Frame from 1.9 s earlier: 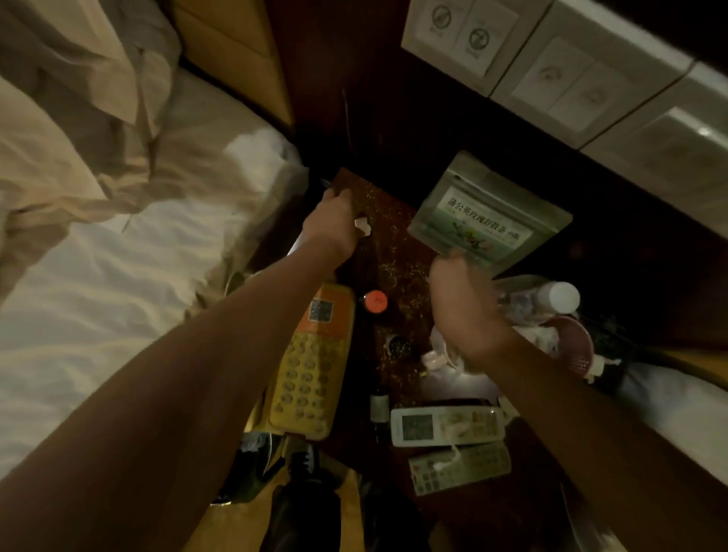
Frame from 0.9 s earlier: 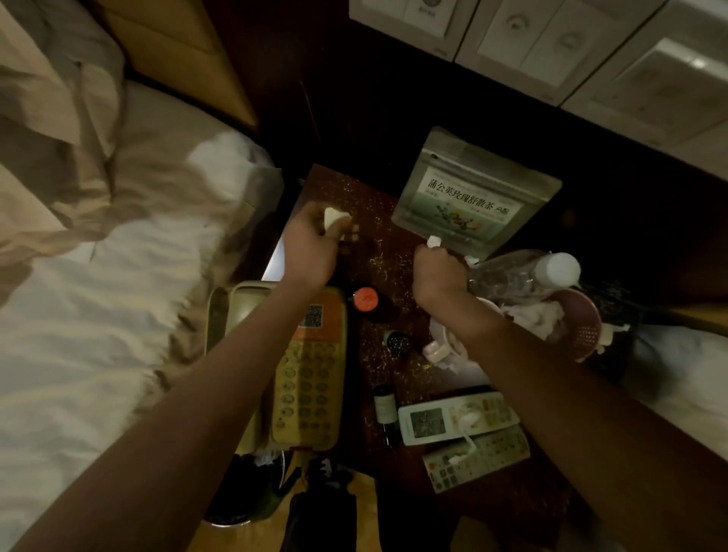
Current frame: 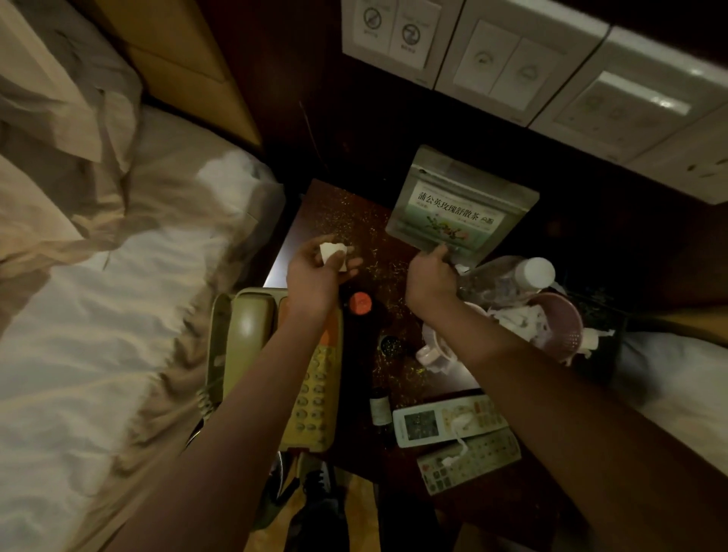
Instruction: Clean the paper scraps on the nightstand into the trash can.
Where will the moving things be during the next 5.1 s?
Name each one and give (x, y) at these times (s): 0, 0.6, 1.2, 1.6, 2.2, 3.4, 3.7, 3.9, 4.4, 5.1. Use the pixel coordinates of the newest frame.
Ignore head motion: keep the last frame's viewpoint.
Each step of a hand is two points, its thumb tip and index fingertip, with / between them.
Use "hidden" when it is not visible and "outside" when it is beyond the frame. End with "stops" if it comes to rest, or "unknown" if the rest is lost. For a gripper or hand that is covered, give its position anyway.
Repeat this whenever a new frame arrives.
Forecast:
bunch of white paper scraps: (333, 254) (363, 253) (377, 257) (380, 259) (352, 242) (402, 367) (398, 380) (396, 389) (391, 408) (410, 440)
left hand: (338, 254)/(336, 238) (346, 216)/(373, 228) (376, 233)/(383, 241) (379, 237)/(387, 241) (346, 220)/(363, 220) (395, 324)/(402, 346) (438, 356)/(427, 349) (433, 349)/(430, 339) (414, 394)/(413, 389) (401, 412)/(420, 414)
right hand: (423, 281)/(430, 255) (360, 234)/(367, 220) (473, 259)/(472, 269) (444, 262)/(458, 274) (429, 251)/(425, 259) (495, 367)/(483, 360) (490, 365)/(480, 336) (453, 371)/(445, 336) (476, 421)/(490, 419) (461, 440)/(456, 431)

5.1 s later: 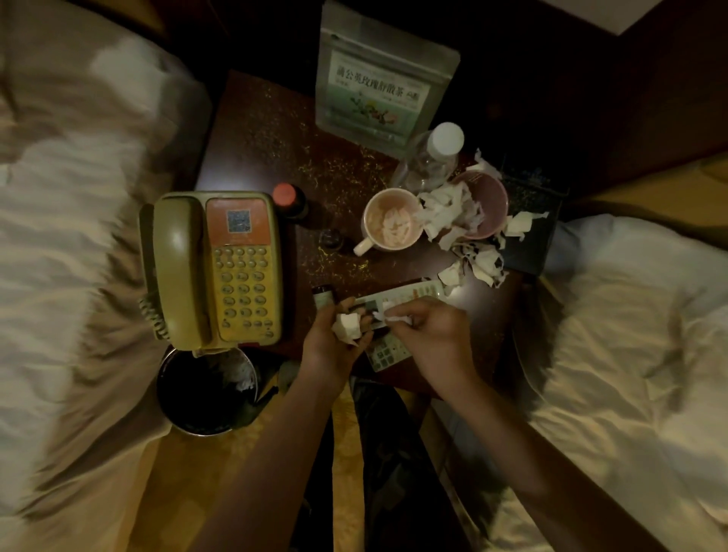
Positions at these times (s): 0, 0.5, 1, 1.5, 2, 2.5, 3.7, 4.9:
bunch of white paper scraps: (349, 326) (361, 318) (373, 292) (369, 285) (384, 295) (391, 299) (337, 304) (376, 267)
left hand: (340, 303)/(357, 302) (346, 282)/(363, 298) (372, 245)/(364, 247) (371, 244)/(365, 243) (357, 265)/(382, 267) (383, 261)/(393, 273) (320, 282)/(334, 282) (390, 266)/(374, 260)
right hand: (391, 317)/(386, 310) (410, 286)/(400, 279) (385, 233)/(375, 215) (392, 245)/(384, 235) (390, 262)/(381, 259) (439, 231)/(417, 188) (390, 287)/(389, 276) (447, 280)/(461, 254)

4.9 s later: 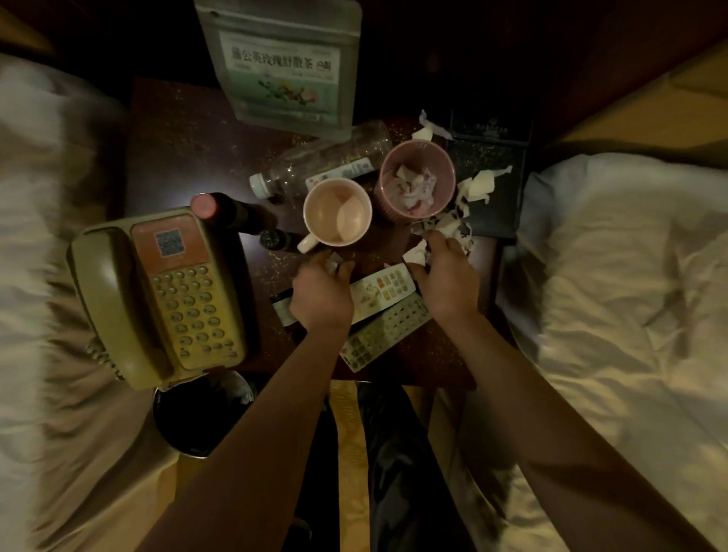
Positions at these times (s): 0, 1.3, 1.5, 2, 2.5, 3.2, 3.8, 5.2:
bunch of white paper scraps: (333, 263) (375, 255) (376, 252) (401, 274) (418, 264) (422, 272) (396, 222) (326, 318)
bunch of torn white paper scraps: (444, 233) (436, 242) (436, 247) (485, 261) (478, 255) (532, 255) (484, 185) (418, 254)
left hand: (347, 259)/(332, 256) (388, 237)/(384, 246) (391, 236)/(387, 246) (417, 257)/(412, 253) (411, 264)/(414, 254) (431, 260)/(425, 247) (413, 203)/(400, 184) (326, 301)/(325, 299)
right hand: (414, 262)/(425, 231) (414, 247)/(443, 228) (419, 258)/(428, 253) (480, 262)/(474, 256) (450, 267)/(472, 241) (503, 245)/(502, 223) (467, 167)/(491, 173) (409, 258)/(412, 252)

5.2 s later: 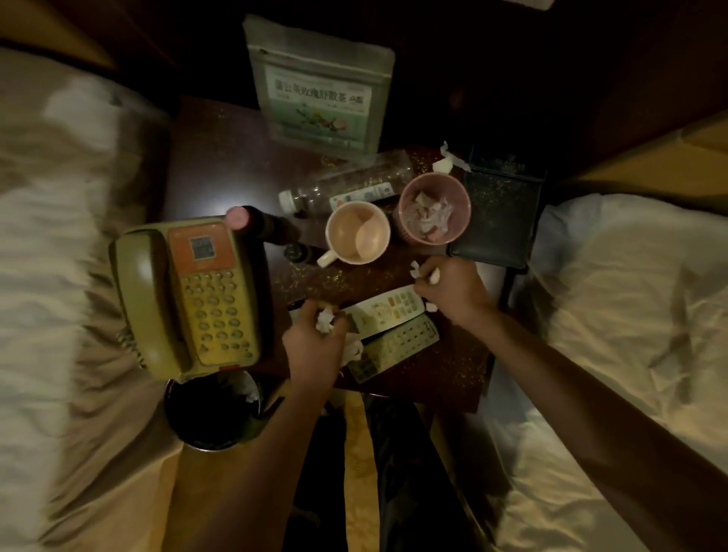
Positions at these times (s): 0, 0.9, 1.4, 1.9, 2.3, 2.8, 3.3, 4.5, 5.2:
bunch of white paper scraps: (334, 330) (198, 444) (193, 424) hidden hidden hidden hidden hidden hidden
bunch of torn white paper scraps: (427, 277) (220, 443) (201, 417) hidden hidden hidden hidden hidden hidden
wad of crumpled paper scraps: (430, 215) (430, 215) (430, 215) (430, 215) (430, 215) (430, 215) (421, 197) (377, 246) (326, 258)
left hand: (336, 315)/(335, 313) (152, 438)/(174, 436) (144, 440)/(172, 428) (163, 444)/(177, 432) (226, 370)/(244, 363) (376, 271)/(341, 211) (371, 265)/(360, 200) (354, 215)/(389, 210) (322, 238)/(330, 239)
right hand: (418, 279)/(421, 273) (203, 431)/(205, 436) (189, 396)/(202, 395) (247, 425)/(236, 441) (339, 358)/(332, 371) (469, 208)/(463, 203) (426, 218)/(413, 210) (377, 243)/(369, 235) (401, 229)/(390, 228)

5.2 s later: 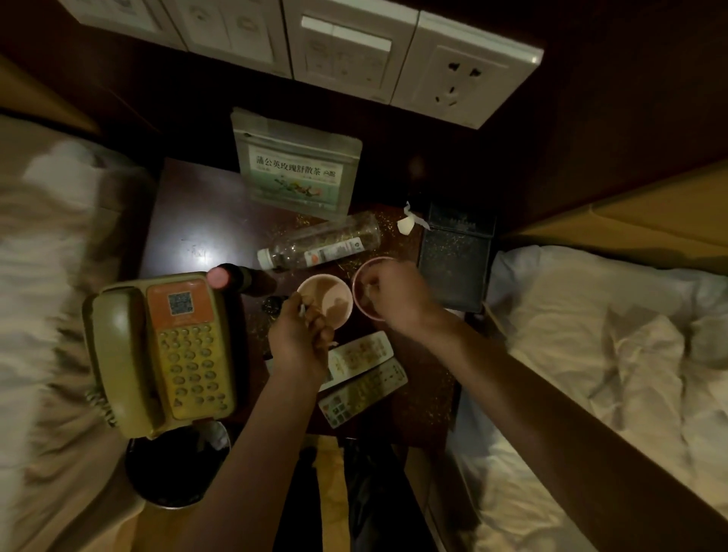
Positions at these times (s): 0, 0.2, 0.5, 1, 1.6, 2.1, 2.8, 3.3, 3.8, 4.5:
clear plastic bottle with white cap: (322, 244) (322, 244) (322, 244) (322, 244) (322, 244) (322, 244) (322, 244) (307, 250) (300, 240) (136, 542)
wad of crumpled paper scraps: (305, 313) (296, 323) (294, 328) (316, 342) (350, 321) (353, 315) (344, 310) (268, 331) (222, 366) outside
white paper scrap with twisted tail: (409, 222) (409, 222) (409, 222) (409, 222) (409, 222) (405, 223) (349, 282) hidden hidden hidden
left hand: (301, 295)/(309, 296) (291, 306)/(303, 310) (290, 315)/(302, 319) (311, 317)/(323, 315) (346, 284)/(352, 293) (356, 285)/(363, 290) (333, 277)/(348, 279) (254, 302)/(276, 306) (207, 346)/(229, 341) (125, 527)/(143, 544)
right hand: (373, 286)/(363, 284) (368, 299)/(367, 286) (361, 291)/(364, 282) (367, 300)/(367, 293) (420, 244)/(428, 240) (409, 226)/(419, 218) (352, 285)/(360, 281) (314, 247)/(298, 228) (287, 255)/(274, 232) outside

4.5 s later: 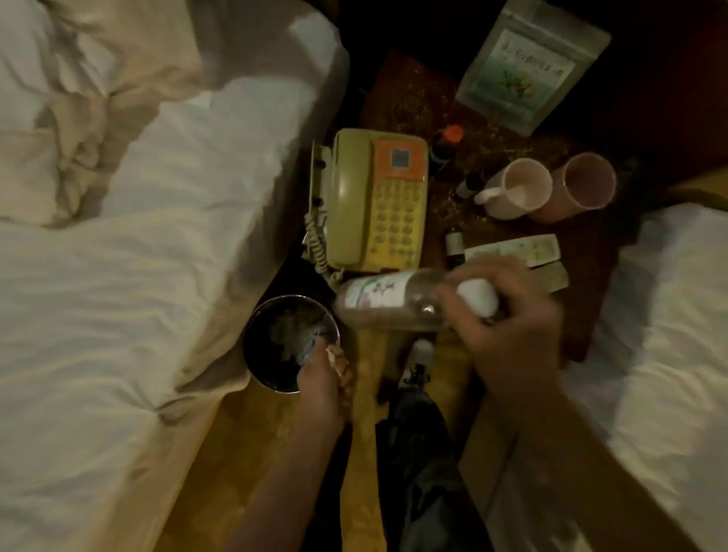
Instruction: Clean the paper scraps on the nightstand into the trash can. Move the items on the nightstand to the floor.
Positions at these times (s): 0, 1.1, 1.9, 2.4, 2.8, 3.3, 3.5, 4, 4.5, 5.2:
yellow corded telephone: (374, 201) (374, 201) (375, 205) (368, 214) (363, 263) (392, 349) (410, 371) (410, 376) (385, 346) (381, 347)
clear plastic bottle with white cap: (409, 299) (307, 321) stops
wad of crumpled paper scraps: (336, 361) (303, 384) hidden hidden hidden hidden hidden hidden hidden hidden
left hand: (322, 337)/(343, 350) (267, 348)/(291, 339) (314, 260)/(312, 235) (303, 248)/(318, 252) (281, 285)/(299, 272) (324, 372)/(344, 355) (364, 402)/(365, 360) (383, 406)/(384, 376) (364, 373)/(359, 353) (357, 383)/(355, 361)
right hand: (445, 288)/(451, 284) (330, 347)/(320, 349) (413, 270)/(416, 261) (405, 253)/(419, 249) (385, 320)/(381, 314) (412, 414)/(409, 395) (419, 436)/(425, 404) (424, 422)/(423, 399) (399, 371)/(401, 364) (393, 369)/(392, 365)

